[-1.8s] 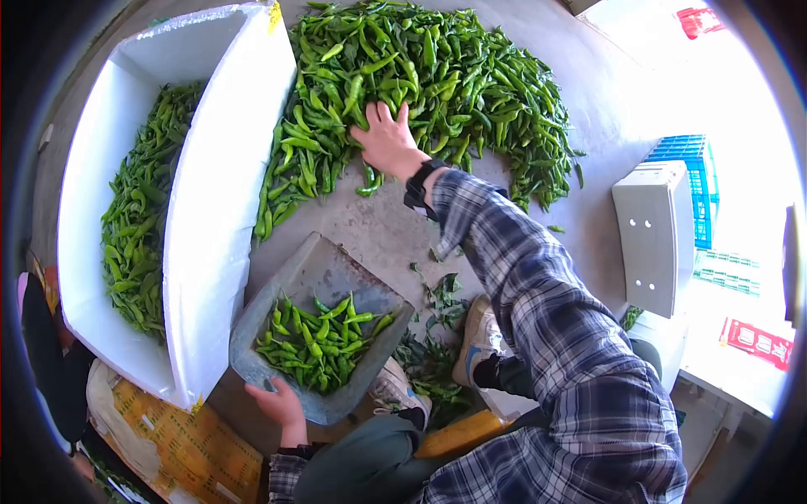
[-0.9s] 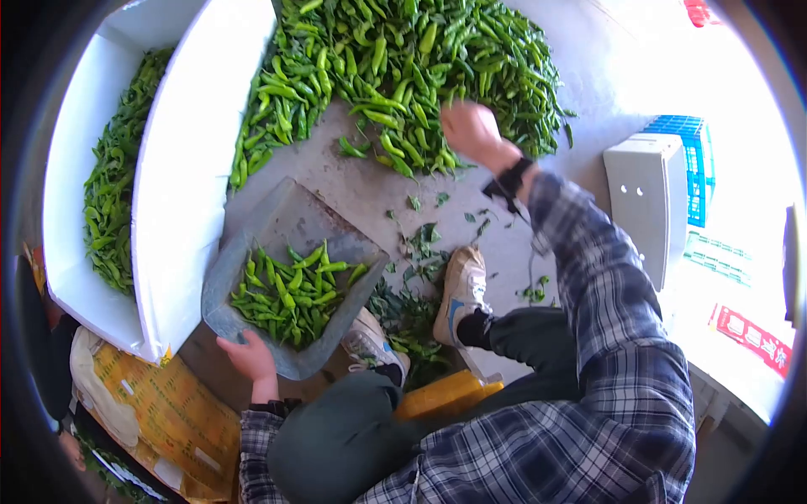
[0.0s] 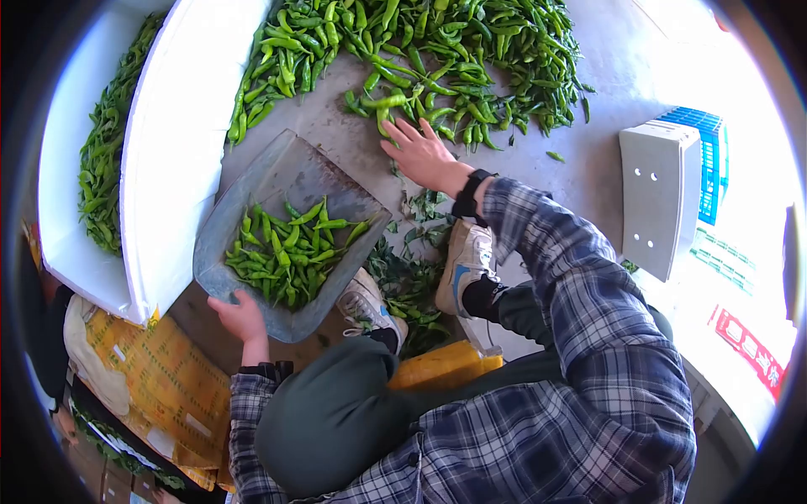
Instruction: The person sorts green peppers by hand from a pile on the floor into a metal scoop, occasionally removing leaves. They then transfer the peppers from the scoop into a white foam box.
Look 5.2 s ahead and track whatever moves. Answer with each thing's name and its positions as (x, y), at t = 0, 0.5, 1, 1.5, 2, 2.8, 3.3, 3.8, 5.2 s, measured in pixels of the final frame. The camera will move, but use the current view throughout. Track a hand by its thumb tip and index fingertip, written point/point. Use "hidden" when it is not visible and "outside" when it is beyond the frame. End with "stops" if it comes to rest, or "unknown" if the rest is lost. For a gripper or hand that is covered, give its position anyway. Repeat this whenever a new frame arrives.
curved light green pepper: (383, 120) (383, 120) (383, 120) (386, 127) (309, 236) (306, 298) (307, 328) (321, 335) (281, 297)
plump green pepper: hidden hidden (409, 139) (407, 142) (338, 184) (321, 281) (369, 285) (362, 290) hidden
slender green pepper: hidden hidden hidden hidden (374, 204) (374, 204) (374, 204) (374, 204) (379, 148)
left hand: (235, 290)/(211, 294) (234, 289)/(212, 292) (234, 289)/(213, 291) (235, 288)/(214, 291) (240, 292)/(213, 289) (326, 311)/(326, 307) (306, 297)/(316, 300) (325, 302)/(329, 297) (241, 283)/(217, 266)
right hand: (402, 161)/(383, 144) (386, 123)/(383, 113) (389, 110)/(407, 101) (401, 129)/(396, 116) (335, 195)/(332, 189) (318, 294)/(323, 295) (369, 293)/(364, 286) (360, 310)/(359, 308) (374, 164)/(381, 159)

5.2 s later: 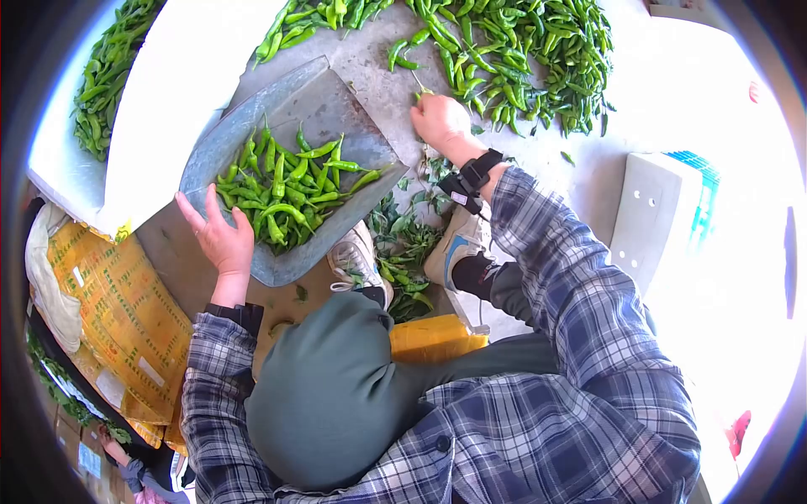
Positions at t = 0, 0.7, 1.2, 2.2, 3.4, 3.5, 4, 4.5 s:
small green pepper: hidden hidden hidden hidden (411, 47) (370, 63) hidden hidden
right hand: (408, 112)/(414, 111) (441, 108)/(448, 103) (419, 105)/(425, 104) (380, 103)/(361, 89) (428, 58)/(428, 50) (383, 86)/(386, 73) (476, 106)/(478, 92) (474, 93)/(478, 96)

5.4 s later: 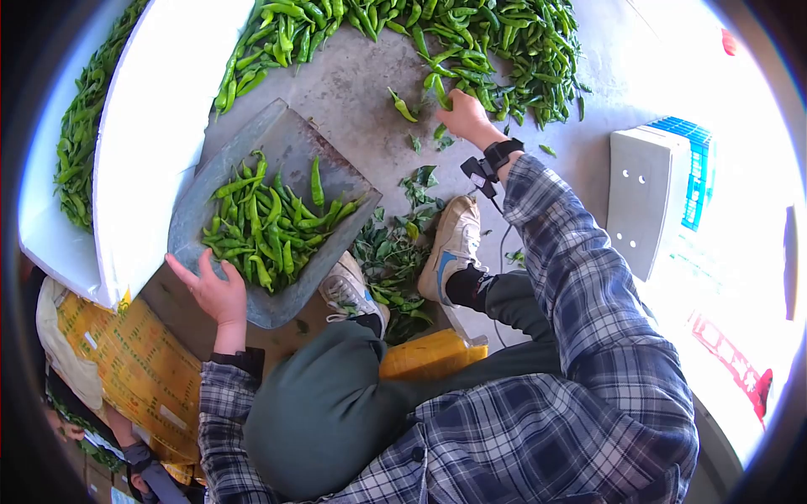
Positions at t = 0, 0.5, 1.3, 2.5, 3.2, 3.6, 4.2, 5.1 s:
light green pepper: (440, 91) (248, 241) hidden hidden hidden hidden hidden hidden
green pepper: hidden hidden (432, 80) (355, 122) hidden hidden hidden hidden
right hand: (437, 111)/(447, 102) (370, 130)/(380, 120) (412, 208)/(411, 207) (358, 134)/(366, 123) (322, 174)/(319, 142) (457, 95)/(455, 85) (458, 104)/(461, 113) (456, 120)/(466, 106)

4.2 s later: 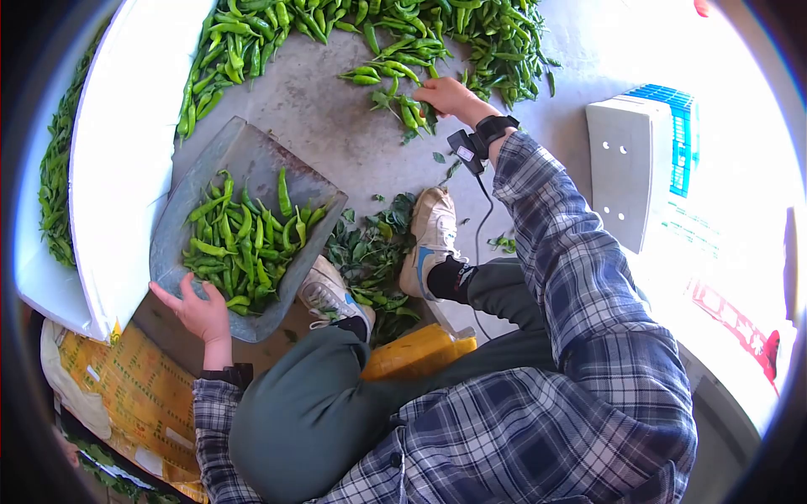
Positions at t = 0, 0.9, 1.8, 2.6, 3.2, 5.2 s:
tapered green pepper: hidden (433, 76) (433, 76) (433, 76) (340, 157) hidden
left hand: (201, 283)/(188, 272) (203, 282)/(188, 272) (202, 283)/(188, 274) (200, 281)/(187, 272) (202, 282)/(188, 274) (337, 325)/(330, 318)
right hand: (414, 95)/(419, 103) (414, 112)/(424, 95) (416, 116)/(417, 101) (336, 134)/(334, 124) (316, 127)/(298, 129) (469, 152)/(448, 144)

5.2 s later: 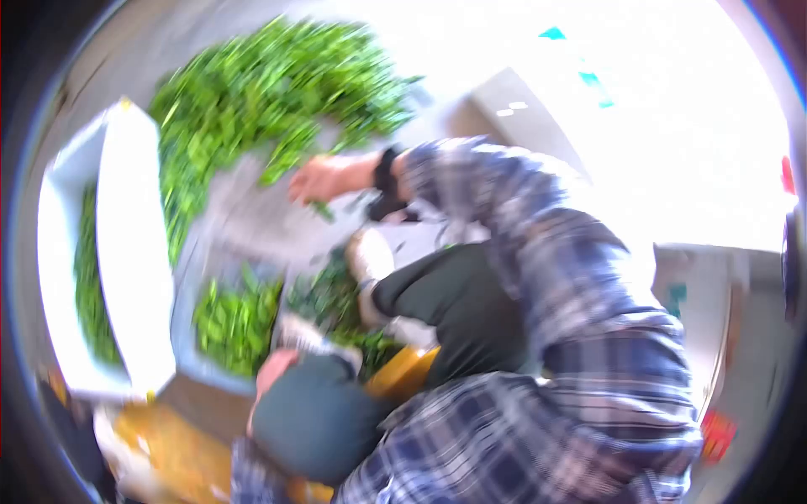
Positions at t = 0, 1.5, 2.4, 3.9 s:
left hand: (302, 360)/(299, 357) (201, 360)/(188, 369) stops
right hand: (300, 199)/(292, 201) (236, 259)/(231, 245) (281, 178)/(288, 172) (284, 190)/(290, 179)

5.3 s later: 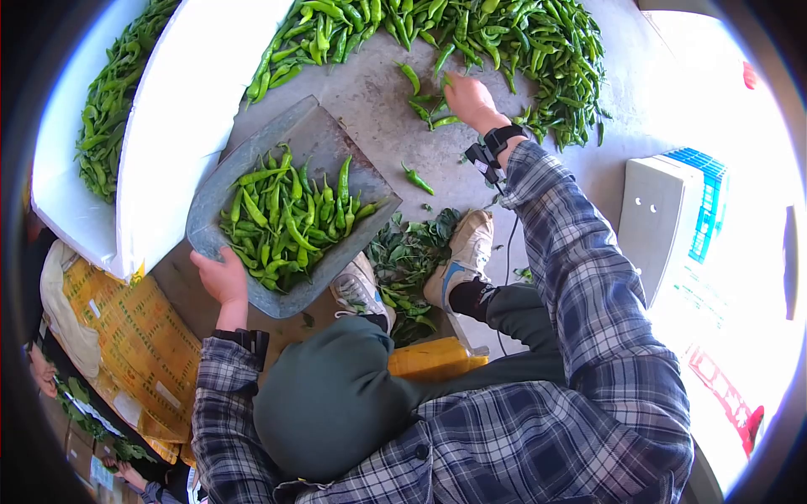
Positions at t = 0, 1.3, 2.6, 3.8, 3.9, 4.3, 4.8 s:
right hand: (445, 89)/(448, 83) (460, 123)/(463, 112) (357, 162)/(356, 156) (453, 89)/(450, 81) (469, 95)/(467, 89) (437, 127)/(437, 127) (427, 105)/(424, 101)

